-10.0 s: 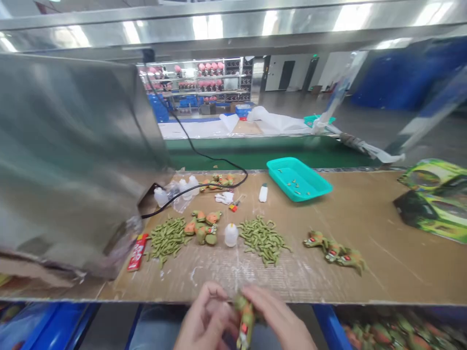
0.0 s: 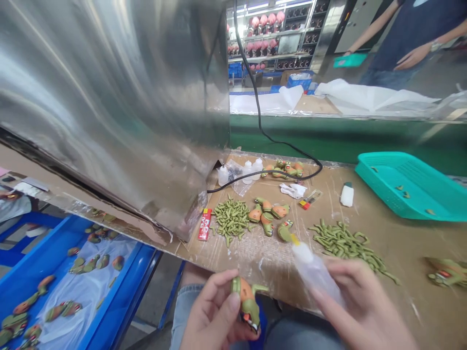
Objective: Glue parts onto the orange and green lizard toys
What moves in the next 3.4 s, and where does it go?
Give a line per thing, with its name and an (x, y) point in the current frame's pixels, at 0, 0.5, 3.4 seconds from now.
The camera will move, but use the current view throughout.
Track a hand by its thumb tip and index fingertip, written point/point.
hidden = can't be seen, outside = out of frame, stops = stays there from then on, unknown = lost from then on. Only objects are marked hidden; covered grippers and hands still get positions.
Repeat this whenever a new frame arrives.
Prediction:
orange and green lizard toy: (246, 302) (227, 294) (306, 342)
small green lizard limb: (260, 289) (240, 281) hidden
left hand: (243, 296)/(240, 274) (224, 288)/(222, 271) (298, 314)/(278, 300)

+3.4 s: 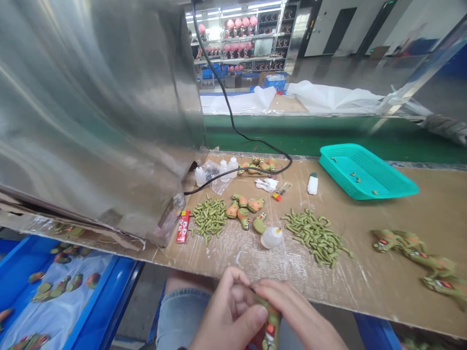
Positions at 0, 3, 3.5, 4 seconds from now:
white glue bottle with yellow nozzle: (271, 237) hidden hidden (282, 251)
orange and green lizard toy: (259, 224) hidden (223, 310) (217, 297)

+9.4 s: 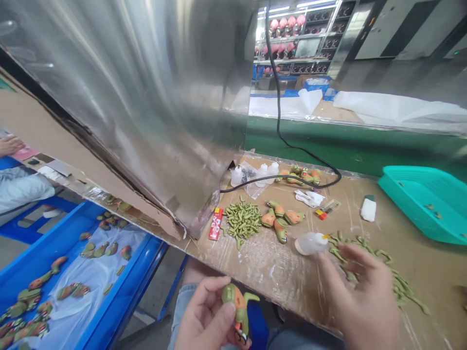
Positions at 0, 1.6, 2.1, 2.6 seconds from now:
orange and green lizard toy: (236, 309) hidden hidden (327, 330)

